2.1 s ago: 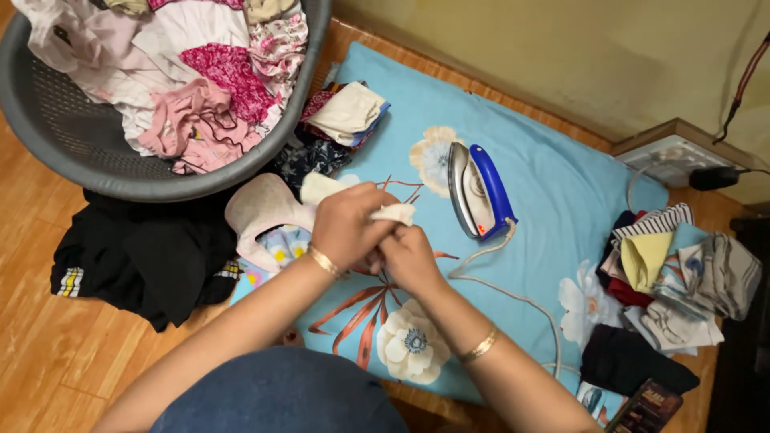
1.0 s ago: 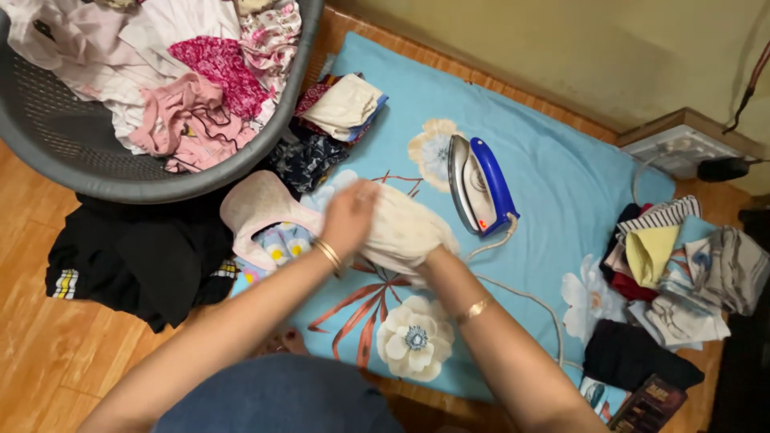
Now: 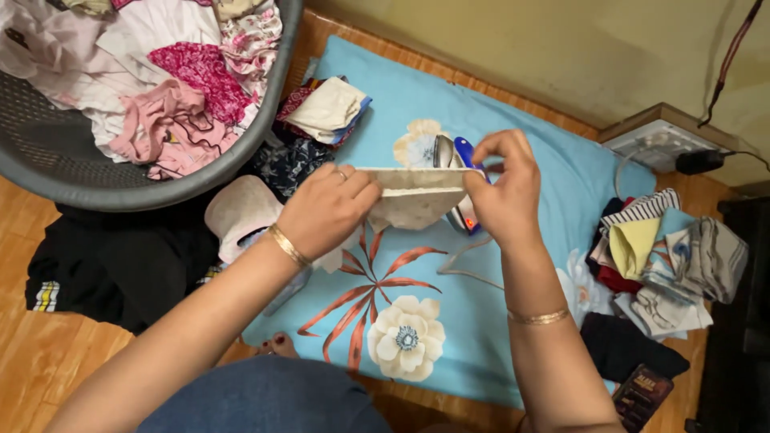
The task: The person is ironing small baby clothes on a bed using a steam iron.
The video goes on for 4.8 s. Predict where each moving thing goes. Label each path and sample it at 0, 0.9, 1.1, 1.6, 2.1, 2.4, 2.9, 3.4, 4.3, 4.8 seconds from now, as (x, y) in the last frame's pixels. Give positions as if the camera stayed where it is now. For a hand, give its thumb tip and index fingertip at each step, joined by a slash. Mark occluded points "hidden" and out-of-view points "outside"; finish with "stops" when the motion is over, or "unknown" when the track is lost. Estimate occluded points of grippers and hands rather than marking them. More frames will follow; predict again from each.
cream floral baby pants: (415, 197) (391, 187) (400, 194) (411, 215) (432, 220) (415, 248) (387, 246) (386, 254) (398, 252) (410, 253)
blue and white steam iron: (460, 174) (460, 174) (460, 174) (460, 174) (460, 174) (460, 174) (482, 181) (531, 259) (524, 247) (521, 253)
left hand: (367, 204)/(370, 193) (343, 170)/(329, 161) (340, 175)/(362, 159) (367, 197)/(349, 186) (376, 216)/(340, 210) (363, 218)/(351, 203) (354, 212)/(345, 193) (378, 227)/(360, 212) (377, 195)/(358, 206) (396, 202)/(381, 202)
right hand: (470, 171)/(471, 155) (465, 203)/(460, 199) (468, 203)/(478, 204) (470, 200)/(480, 190) (504, 223)/(506, 200) (475, 185)/(470, 160) (489, 200)/(504, 172) (551, 284)/(556, 264) (525, 245)/(544, 231) (521, 239)/(542, 235)

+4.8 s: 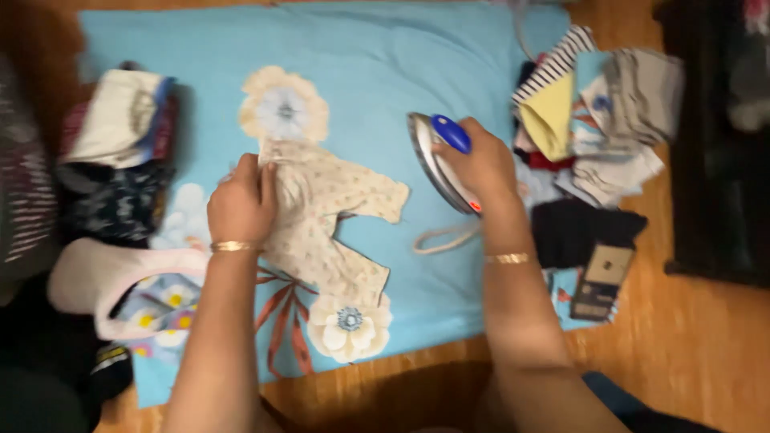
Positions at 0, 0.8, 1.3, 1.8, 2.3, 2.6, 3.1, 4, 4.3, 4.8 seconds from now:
cream floral baby pants: (319, 214) (306, 220) (314, 216) (311, 213) (315, 209) (315, 210) (317, 208) (298, 228) (300, 218) (283, 229)
blue and white steam iron: (444, 160) (428, 150) (428, 150) (428, 150) (428, 150) (428, 150) (428, 150) (348, 205) (348, 167) (313, 183)
left hand: (272, 166)/(258, 172) (259, 159)/(237, 164) (251, 154)/(235, 148) (259, 163)/(241, 128) (270, 168)/(251, 130) (269, 168)/(252, 134) (279, 168)/(244, 175) (238, 158)/(242, 172) (242, 161)/(240, 174) (199, 153)/(213, 166)
right hand: (433, 148)/(457, 131) (393, 160)/(411, 163) (383, 197)/(396, 196) (392, 195)/(406, 184) (388, 206)/(407, 167) (394, 209)/(404, 181) (412, 151)/(424, 115) (330, 210)/(343, 189) (327, 171)/(341, 152) (301, 180)/(303, 167)

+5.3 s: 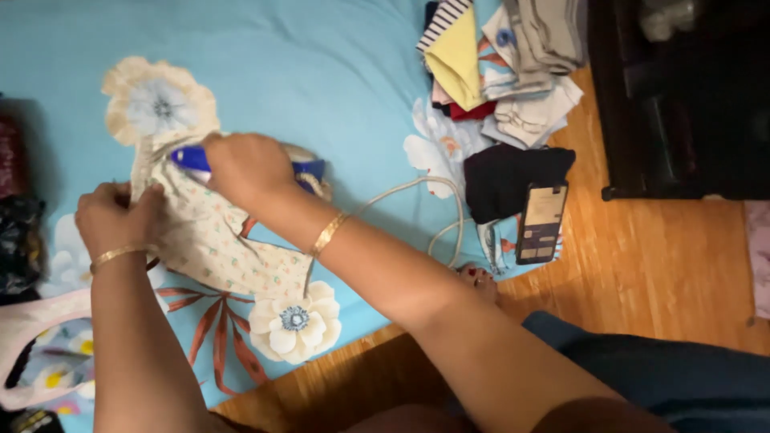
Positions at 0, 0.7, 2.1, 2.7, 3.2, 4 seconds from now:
cream floral baby pants: (217, 226) (243, 216) (174, 169) (166, 170) (183, 160) (194, 170)
blue and white steam iron: (244, 172) (345, 108) (323, 102) stops
left hand: (162, 193)/(133, 198) (190, 201)/(182, 209) (120, 206)/(98, 210) (109, 202)/(96, 207) (140, 188)/(124, 201) (149, 199)/(137, 214)
right hand: (221, 177)/(225, 164) (335, 93)/(356, 62) (300, 169)/(302, 136) (278, 186)/(292, 176) (284, 181)/(304, 181) (303, 150)/(321, 147)

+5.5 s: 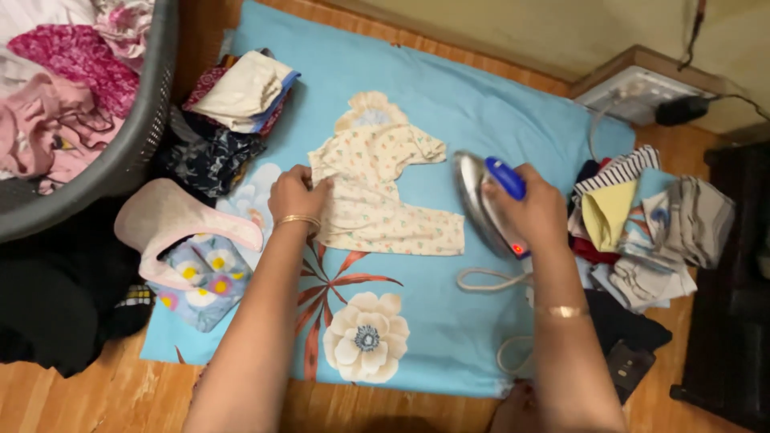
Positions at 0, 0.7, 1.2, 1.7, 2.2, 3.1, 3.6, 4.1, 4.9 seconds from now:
cream floral baby pants: (375, 192) (373, 181) (407, 200) (460, 222) (467, 173) (556, 238) (544, 226) (531, 217) (418, 193)
blue and white steam iron: (492, 202) (387, 230) (512, 199) (550, 203) stops
left hand: (329, 182)/(311, 181) (325, 166)/(303, 175) (381, 175)/(387, 154) (430, 205)/(422, 190) (464, 164)/(449, 176) (541, 246)/(532, 228) (529, 234)/(520, 218) (521, 228)/(508, 210) (403, 141)/(395, 133)
right hand: (482, 186)/(510, 183) (357, 231)/(386, 222) (495, 191)/(539, 169) (500, 207)/(508, 196) (460, 205)/(471, 190) (702, 274)/(709, 271) (656, 380)/(647, 374) (668, 384)/(651, 378) (444, 244)/(440, 215)

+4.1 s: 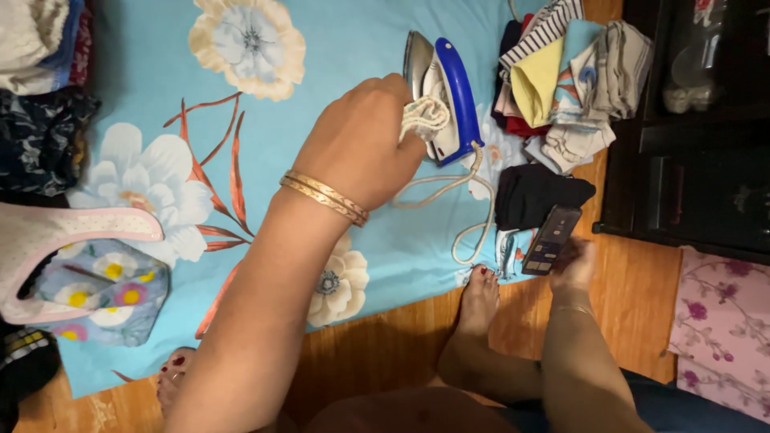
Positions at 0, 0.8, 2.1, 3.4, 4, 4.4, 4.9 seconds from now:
cream floral baby pants: (423, 117) (278, 117) (273, 132) (237, 133) (243, 118) (223, 127) (225, 111)
blue and white steam iron: (443, 96) (443, 96) (420, 92) (278, 136) (396, 106) (252, 151) (297, 79)
left hand: (414, 135)/(396, 113) (209, 44)/(197, 31) (194, 135)/(163, 123) (153, 126)/(142, 126) (300, 137)/(286, 131) (224, 159)/(201, 158) (303, 144)/(280, 132)
right hand: (585, 237)/(571, 236) (339, 171)/(327, 136) (390, 117)/(424, 75) (274, 139)/(295, 113) (390, 86)/(431, 85) (279, 141)/(310, 119) (305, 62)/(346, 50)

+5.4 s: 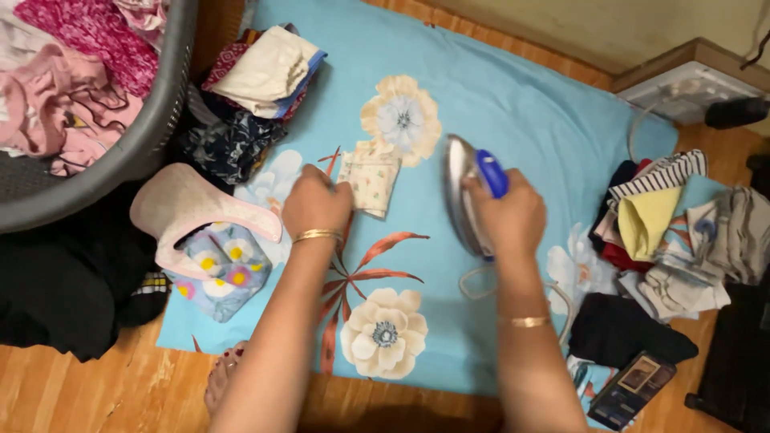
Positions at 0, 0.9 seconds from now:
cream floral baby pants: (369, 179) (429, 178)
blue and white steam iron: (475, 195) (500, 194)
left hand: (336, 185)/(327, 184) (398, 179)/(410, 162)
right hand: (463, 179)/(495, 189) (491, 174)/(520, 185)

